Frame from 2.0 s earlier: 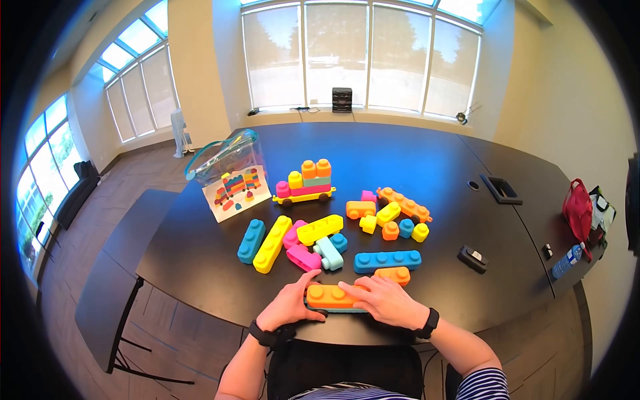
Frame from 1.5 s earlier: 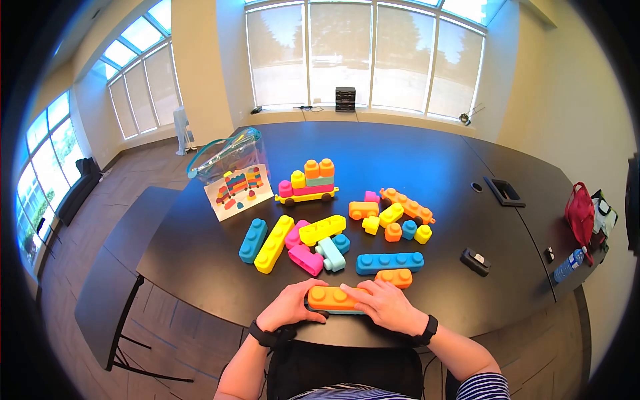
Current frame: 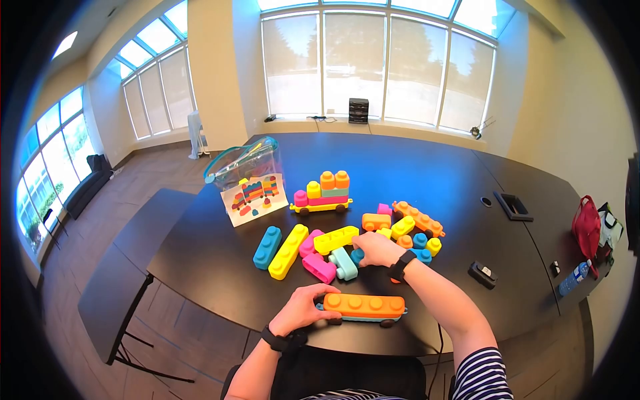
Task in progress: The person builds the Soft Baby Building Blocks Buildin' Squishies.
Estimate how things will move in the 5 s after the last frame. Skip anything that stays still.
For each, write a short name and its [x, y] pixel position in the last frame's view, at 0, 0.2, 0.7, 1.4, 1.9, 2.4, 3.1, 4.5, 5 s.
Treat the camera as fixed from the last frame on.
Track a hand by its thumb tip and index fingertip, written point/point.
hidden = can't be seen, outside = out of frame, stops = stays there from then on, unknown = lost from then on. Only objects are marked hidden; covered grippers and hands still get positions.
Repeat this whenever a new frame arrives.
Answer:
blue one-stud block: [357, 256] [359, 248] [338, 298] [335, 301] [334, 296] [331, 297] [333, 298] [348, 298] [342, 297]
yellow three-stud block: [336, 239] [336, 239] [336, 239] [336, 239] [328, 241] [357, 229] [376, 298] [383, 299] [377, 299]
pink two-stud block: [319, 268] [319, 268] [319, 268] [319, 268] [319, 268] [319, 268] [319, 268] [313, 282] [338, 272]
left hand: [340, 315]/[337, 292] [340, 315]/[337, 292] [340, 318]/[337, 294] [341, 317]/[338, 295] [338, 312]/[338, 290] [336, 313]/[337, 290] [337, 314]/[336, 290] [306, 288]/[308, 275] [338, 289]/[339, 261]
right hand: [359, 263]/[358, 247] [356, 255]/[362, 237] [335, 304]/[337, 285] [340, 299]/[336, 286] [334, 244]/[318, 233] [370, 239]/[368, 218] [390, 312]/[391, 293] [390, 312]/[392, 284] [383, 311]/[385, 286]

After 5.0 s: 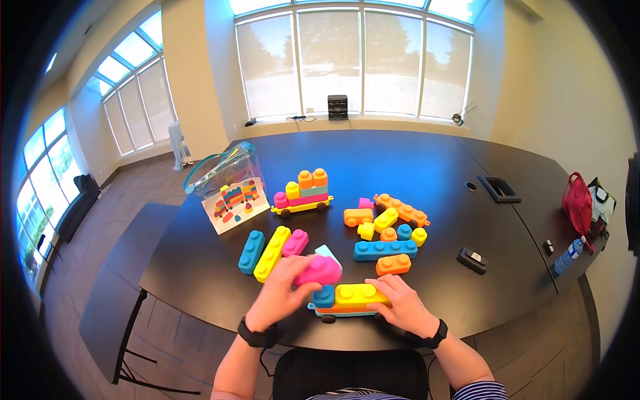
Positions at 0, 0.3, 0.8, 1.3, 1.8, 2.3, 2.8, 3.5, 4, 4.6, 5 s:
light blue wheeled base: [350, 315] [351, 315] [354, 314] [354, 316] [355, 317] [358, 315] [357, 314] [368, 313] [359, 314] stops
orange four-stud block: [351, 309] [352, 310] [354, 309] [354, 311] [356, 312] [359, 311] [358, 311] [369, 309] [360, 309] stops
blue one-stud block: [324, 296] [325, 298] [327, 302] [328, 305] [327, 306] hidden hidden [342, 305] [329, 305] stops
yellow three-stud block: [361, 295] [366, 295] [367, 295] [370, 296] [373, 299] [368, 304] [366, 306] [378, 304] [370, 304] stops
pink two-stud block: [318, 271] [337, 289] [339, 291] [338, 290] [338, 291] [340, 290] [341, 290] [353, 289] [339, 288] stops
pink two-stud block: [295, 243] [295, 243] [295, 243] [298, 241] [332, 233] [387, 285] [382, 289] [398, 287] [385, 287] stops
left hand: [320, 288]/[318, 259] [341, 305]/[346, 272] [341, 310]/[347, 275] [300, 256]/[291, 240] [328, 251]/[328, 227] [353, 307]/[351, 277] [352, 307]/[352, 278] [323, 276]/[338, 257] [323, 267]/[328, 241] [306, 247]/[291, 228] [277, 272]/[263, 244]
right hand: [369, 306]/[368, 281] [369, 306]/[369, 281] [370, 306]/[370, 280] [373, 306]/[374, 281] [377, 293]/[387, 249] [383, 295]/[383, 268] [377, 300]/[378, 277] [394, 298]/[395, 276] [405, 265]/[397, 252] [408, 254]/[402, 243] [410, 254]/[408, 240]

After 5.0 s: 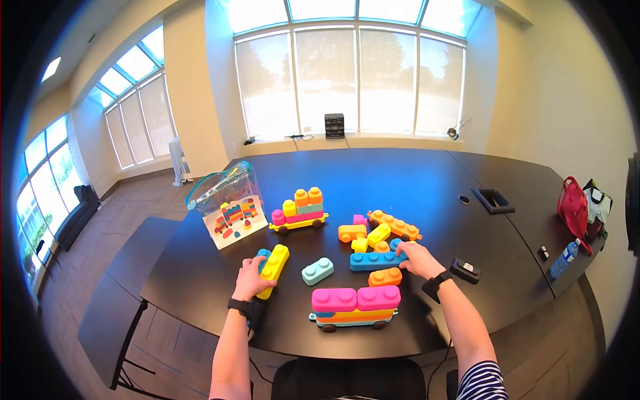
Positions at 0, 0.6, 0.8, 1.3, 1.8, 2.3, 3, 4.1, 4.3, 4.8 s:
light blue wheeled base: [354, 324] [356, 325] [356, 324] [355, 325] [394, 319] [399, 320] [392, 320] [392, 322] [391, 327] [414, 327]
orange four-stud block: [355, 319] [357, 321] [356, 320] [356, 320] [395, 314] [401, 315] [393, 316] [394, 318] [393, 322] [416, 323]
blue one-stud block: [325, 315] hidden hidden hidden [373, 311] [378, 314] [368, 315] [367, 313] [365, 317] [399, 300]
yellow three-stud block: [365, 314] [365, 316] [365, 315] [365, 314] [406, 309] [412, 311] [402, 313] [404, 314] [404, 320] [424, 322]
pink two-stud block: [334, 299] [335, 307] [337, 309] [338, 310] [382, 305] [388, 309] [379, 309] [378, 308] [378, 313] [402, 311]
pink two-stud block: [379, 297] [380, 305] [379, 307] [378, 307] [422, 299] [426, 304] [414, 305] [419, 306] [417, 314] [438, 321]
blue four-stud block: [379, 260] [357, 286] [356, 291] [354, 293] [403, 287] [411, 287] [407, 287] [407, 289] [407, 294] [433, 290]
orange one-stud block: [382, 247] [382, 247] [382, 247] [382, 247] [382, 247] [382, 248] [369, 242] [374, 283] [374, 287] [406, 279]
orange wheeled base: [395, 225] [395, 225] [395, 225] [395, 225] [395, 225] [395, 225] [395, 225] [395, 225] [401, 227] [392, 241]
yellow two-stud block: [379, 234] [379, 234] [379, 234] [379, 234] [379, 234] [379, 234] [379, 234] [379, 234] [379, 234] [370, 252]
left hand: [275, 285]/[262, 258] [328, 316]/[316, 262] [329, 312]/[323, 270] [330, 313]/[327, 278] [297, 269]/[292, 252] [381, 251]/[380, 236] [373, 254]/[376, 233] [384, 220]/[387, 200] [402, 224]/[398, 204] [397, 251]/[392, 234]
right hand: [402, 266]/[400, 253] [391, 294]/[386, 277] [390, 298]/[383, 282] [388, 301]/[381, 286] [434, 292]/[431, 278] [437, 287]/[437, 278] [428, 291]/[432, 278] [423, 314]/[426, 287] [423, 317]/[427, 292] [443, 314]/[449, 295]

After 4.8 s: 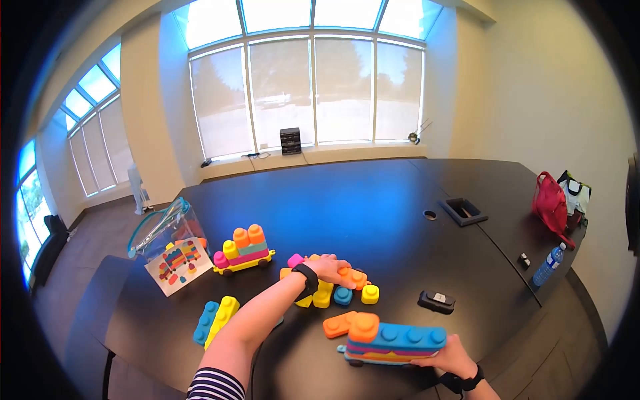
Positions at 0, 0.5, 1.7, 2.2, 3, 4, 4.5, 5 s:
light blue wheeled base: [385, 362] [409, 346] [309, 266] [287, 264] [283, 263] stops
orange four-stud block: [387, 359] [411, 342] [305, 260] [283, 258] stops
blue one-stud block: [362, 345] [395, 321] [289, 251] [267, 250] [263, 250] [256, 252] stops
yellow three-stud block: [396, 357] [423, 342] [315, 253] [290, 250] stops
pink two-stud block: [368, 350] [406, 319] [298, 244] [274, 244] [270, 243] [262, 242] stops
pink two-stud block: [411, 354] [441, 339] [328, 247] [303, 242] [298, 240] [289, 244] stops
blue four-stud block: [397, 337] [433, 320] [308, 231] [282, 228] stops
orange one-stud block: [364, 327] [412, 293] [283, 219] [259, 220] [255, 220] [249, 221] stops
orange wheeled base: [348, 277] [332, 308] [320, 301] [320, 301] [320, 301] [306, 261] [307, 374] [304, 374]
yellow two-stud block: [323, 293] [302, 324] stops
blue one-stud block: [343, 295] [320, 328] stops
yellow train car with stacked blocks: [243, 251] [243, 251] [240, 255] [224, 262] stops
left hand: [353, 291]/[349, 268] [336, 319]/[333, 297] [234, 269]/[226, 254] [220, 279]/[210, 265] [221, 281]/[208, 259] [325, 379]/[331, 346] [212, 330]/[209, 321] [208, 336]/[197, 323]
right hand: [411, 363]/[418, 339] [433, 353]/[447, 332] [328, 261]/[333, 251] [305, 257]/[307, 245] [310, 259]/[322, 249] [301, 280]/[305, 244] [319, 386]/[302, 362] [314, 386]/[296, 357]

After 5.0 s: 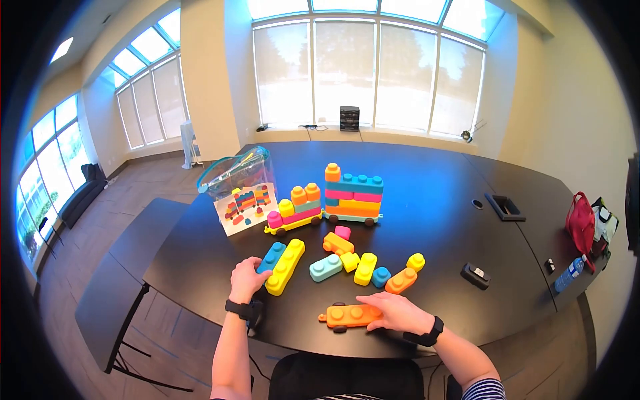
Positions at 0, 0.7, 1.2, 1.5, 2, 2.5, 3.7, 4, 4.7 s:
blue three-stud block: [270, 259] [268, 256] [357, 299] [360, 301] [361, 309] [358, 309] [343, 308] stops
yellow one-stud block: [350, 261] [350, 261] [350, 261] [350, 261] [350, 261] [350, 261] [349, 262] [379, 262] [382, 305]
left hand: [269, 274]/[259, 262] [265, 268]/[257, 253] [341, 313]/[352, 288] [345, 313]/[356, 289] [345, 318]/[358, 297] [341, 319]/[354, 298] [329, 320]/[339, 297] stops
right hand: [368, 328]/[358, 298] [386, 327]/[384, 292] [385, 327]/[385, 291] [384, 328]/[383, 289] [380, 326]/[377, 285] [374, 322]/[371, 299] [352, 270]/[347, 251] [376, 274]/[373, 252] [381, 320]/[374, 295]

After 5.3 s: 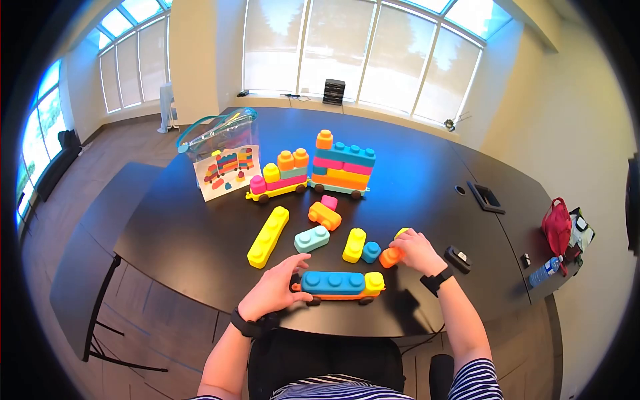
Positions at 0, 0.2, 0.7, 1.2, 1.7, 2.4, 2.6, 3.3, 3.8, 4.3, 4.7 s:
blue three-stud block: [333, 283] [333, 283] [335, 293] [346, 289] [338, 284] [338, 285] [337, 289] [331, 292] [330, 292] stops
orange wheeled base: [341, 296] [341, 296] [339, 298] [340, 297] [334, 295] [333, 296] [334, 297] [333, 297] [331, 297] stops
yellow one-stud block: [374, 283] [373, 283] [373, 286] [373, 288] [364, 279] [364, 280] [366, 288] hidden hidden [359, 293] [357, 291]
orange two-stud block: [391, 256] [393, 241] [327, 277] [324, 278] [315, 273] [314, 275] [315, 276] [314, 276] [312, 276] stops
orange two-stud block: [324, 216] [324, 216] [324, 216] [324, 216] [320, 215] [368, 254] [366, 273] [357, 277] stops
right hand: [402, 258]/[392, 245] [395, 256]/[394, 235] [332, 290]/[325, 263] [337, 282]/[324, 265] [327, 225]/[326, 208] [383, 246]/[365, 243] [381, 263]/[363, 263] [357, 281]/[349, 261] [353, 282]/[346, 261] [348, 216]/[342, 199] [327, 216]/[326, 205]

